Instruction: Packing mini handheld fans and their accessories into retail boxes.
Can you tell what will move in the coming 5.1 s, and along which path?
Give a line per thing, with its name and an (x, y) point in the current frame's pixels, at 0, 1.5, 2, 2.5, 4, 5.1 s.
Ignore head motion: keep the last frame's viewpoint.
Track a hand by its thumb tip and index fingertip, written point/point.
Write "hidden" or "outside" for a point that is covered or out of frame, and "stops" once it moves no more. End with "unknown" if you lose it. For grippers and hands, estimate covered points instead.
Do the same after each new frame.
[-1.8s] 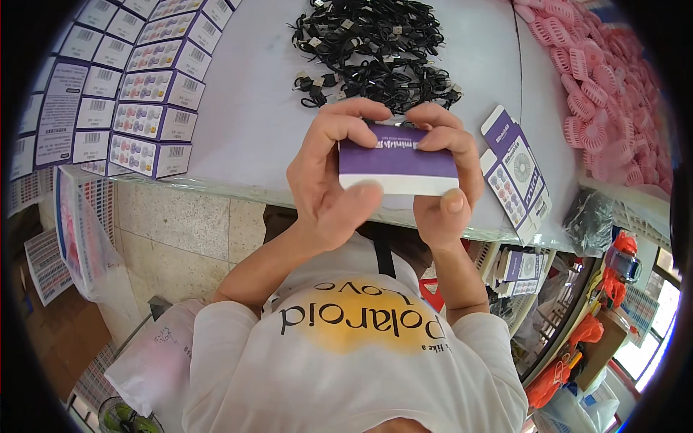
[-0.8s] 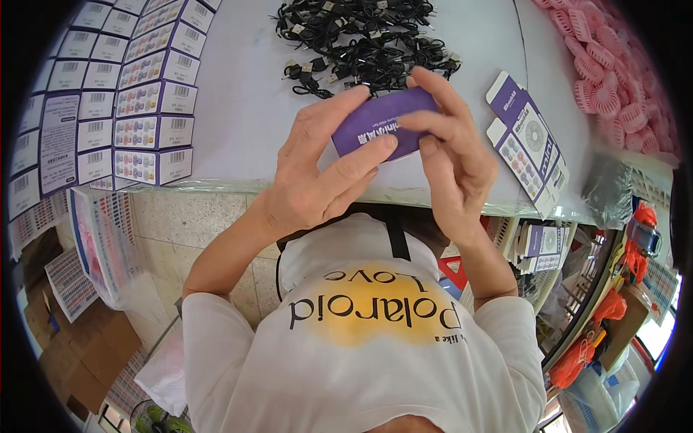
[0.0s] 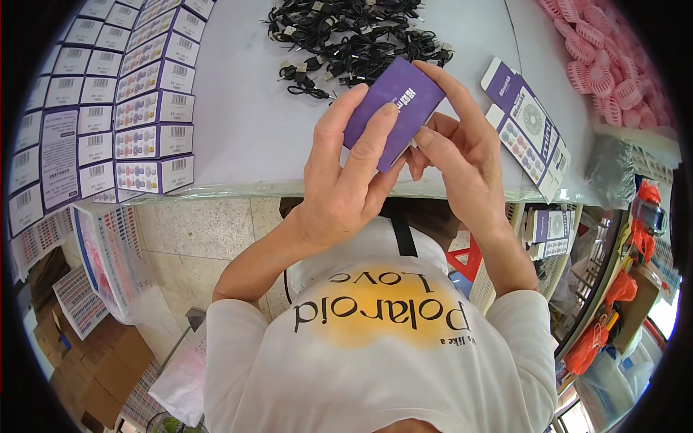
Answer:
purple and white mini fan box: (394, 115) (225, 109) (243, 119) (204, 114) (218, 105) (218, 105)
purple and white mini fan box: (527, 128) (521, 128) (522, 131) (528, 128) (423, 151) (477, 162)
left hand: (392, 151)/(394, 103) (232, 108)/(194, 67) (240, 116)/(207, 95) (178, 131)/(168, 114) (390, 204)/(415, 98) (435, 186)/(431, 89)
right hand: (420, 135)/(414, 71) (530, 158)/(550, 119) (528, 147)/(548, 119) (557, 130)/(556, 131) (476, 178)/(458, 124) (444, 177)/(496, 102)

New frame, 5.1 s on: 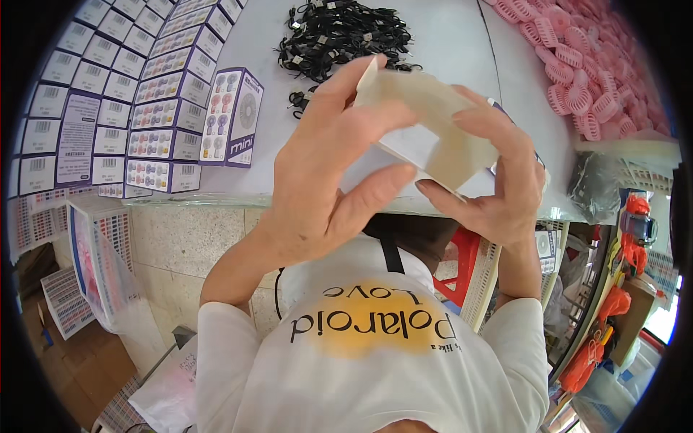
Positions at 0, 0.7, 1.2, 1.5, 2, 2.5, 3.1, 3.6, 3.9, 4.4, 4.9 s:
purple and white mini fan box: (422, 128) (420, 117) (415, 108) (414, 108) (420, 114) (428, 126) (413, 133) (406, 161) (378, 151) (371, 130) (399, 132)
small bunch of black USB cables: hidden hidden hidden hidden hidden hidden hidden (394, 76) (388, 80) (429, 72) (429, 72)
left hand: (411, 178)/(403, 99) (414, 96)/(403, 59) (408, 129)/(395, 89) (412, 130)/(397, 86) (413, 140)/(410, 107) (414, 154)/(417, 116) (373, 65)/(375, 62) (368, 190)/(375, 137) (350, 187)/(342, 133) (343, 177)/(330, 113) (364, 177)/(355, 106)
right hand: (423, 181)/(457, 109) (419, 141)/(427, 120) (439, 119)/(459, 80) (444, 108)/(443, 81) (447, 105)/(431, 83) (460, 117)/(434, 91) (455, 133)/(434, 103) (434, 168)/(416, 133) (397, 60)/(392, 54) (527, 64)/(538, 52) (542, 38)/(554, 24)

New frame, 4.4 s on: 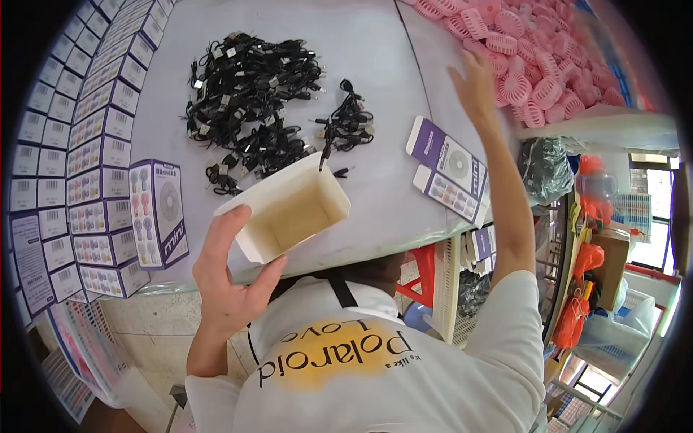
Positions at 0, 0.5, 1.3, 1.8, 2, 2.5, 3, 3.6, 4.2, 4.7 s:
purple and white mini fan box: (289, 209) (319, 202) (300, 186) (278, 199) (284, 228) (244, 214) (281, 213) (282, 214) (273, 211) (281, 220)
pink handheld mini fan: hidden (488, 17) (418, 107) (345, 170) (342, 229) (244, 230) (268, 236) (271, 233) hidden hidden
coiled black USB cable: hidden hidden hidden hidden hidden (353, 139) (322, 211) (289, 216) hidden hidden
left hand: (275, 259)/(242, 210) (296, 253)/(266, 194) (288, 240)/(251, 181) (302, 238)/(255, 187) (296, 251)/(268, 212) (248, 260)/(192, 219) (280, 262)/(235, 210) (260, 252)/(238, 208) (237, 205)/(239, 182) (261, 219)/(251, 187)
right hand: (453, 65)/(464, 50) (467, 30)/(480, 12) (465, 101)/(418, 75) (397, 256)/(396, 133) (375, 278)/(392, 191) (349, 172)/(345, 154) (357, 196)/(340, 184) (337, 191)/(322, 142) (310, 194)/(277, 160) (309, 202)/(291, 175)

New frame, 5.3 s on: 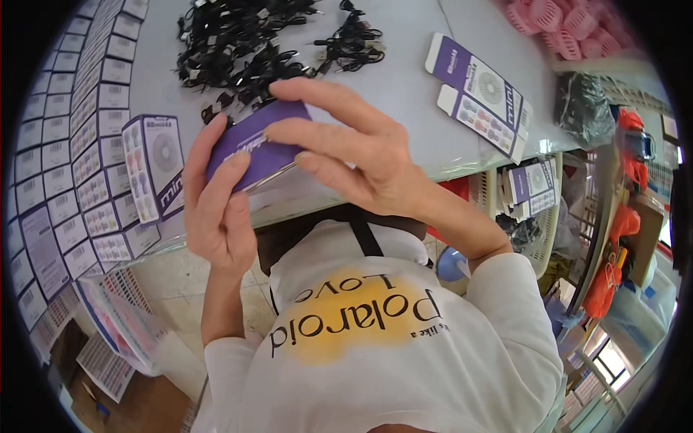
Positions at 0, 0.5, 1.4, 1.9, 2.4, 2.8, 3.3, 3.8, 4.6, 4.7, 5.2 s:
purple and white mini fan box: (258, 146) (244, 159) (307, 162) (307, 163) (304, 152) (303, 139) (296, 142) (298, 150) (236, 165) (221, 151) (175, 166)
left hand: (234, 191)/(237, 147) (248, 189)/(247, 155) (326, 188)/(326, 153) (322, 183)/(318, 144) (314, 173)/(314, 133) (308, 168)/(306, 120) (300, 170)/(299, 125) (235, 167)/(219, 129) (153, 199)/(109, 192) (157, 194)/(114, 187) (164, 199)/(129, 181)
right hand: (305, 148)/(276, 128) (290, 160)/(257, 151) (348, 185)/(334, 118) (353, 183)/(332, 114) (341, 165)/(323, 97) (340, 156)/(316, 92) (329, 155)/(310, 93) (331, 155)/(349, 83) (285, 209)/(273, 126) (261, 200)/(253, 120) (222, 211)/(186, 160)

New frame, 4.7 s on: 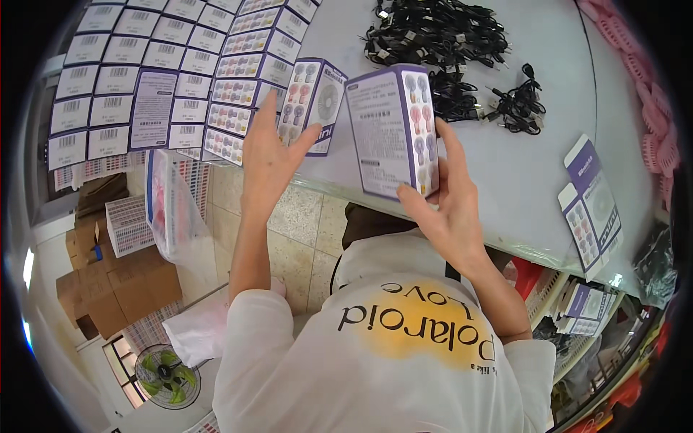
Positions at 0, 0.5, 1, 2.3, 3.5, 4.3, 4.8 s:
purple and white mini fan box: (312, 106) (310, 107) (300, 108) (359, 91) (291, 191) (321, 165) (317, 164)
purple and white mini fan box: (393, 132) (345, 117) (335, 114) (438, 15) (354, 117) (338, 124) (340, 122)
left hand: (311, 126)/(272, 94) (313, 134)/(288, 99) (305, 103)/(294, 92) (310, 64)/(340, 43) (269, 241)/(318, 146) (321, 178)/(330, 153) (312, 157)/(320, 112)
right hand: (405, 193)/(433, 126) (359, 177)/(359, 119) (359, 168)/(360, 116) (418, 209)/(413, 186) (378, 80)/(379, 109) (360, 117)/(361, 114) (365, 137)/(363, 109)

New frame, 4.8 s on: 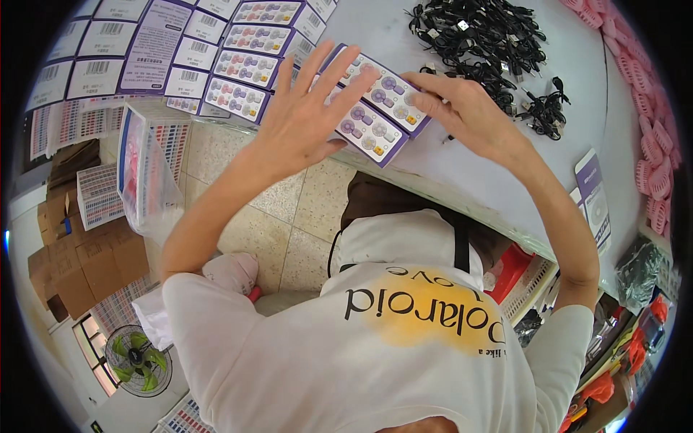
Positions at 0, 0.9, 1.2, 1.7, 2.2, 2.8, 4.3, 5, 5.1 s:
purple and white mini fan box: (358, 129) (349, 116) (373, 78) hidden outside outside hidden hidden hidden
purple and white mini fan box: (379, 90) (369, 82) (387, 42) hidden hidden hidden hidden hidden hidden
flat purple and white mini fan box: (591, 200) (591, 200) (591, 200) (591, 200) hidden hidden (600, 206) (594, 223) (593, 223)
left hand: (339, 122)/(369, 74) (332, 206)/(344, 208) (313, 154)/(319, 144) (353, 141)/(355, 128) (360, 152)/(358, 138) (356, 156)/(357, 142) (522, 196)/(536, 179) (554, 230)/(602, 219) (555, 232)/(599, 220)
right hand: (410, 109)/(404, 81) (379, 158)/(370, 80) (427, 120)/(403, 33) unknown

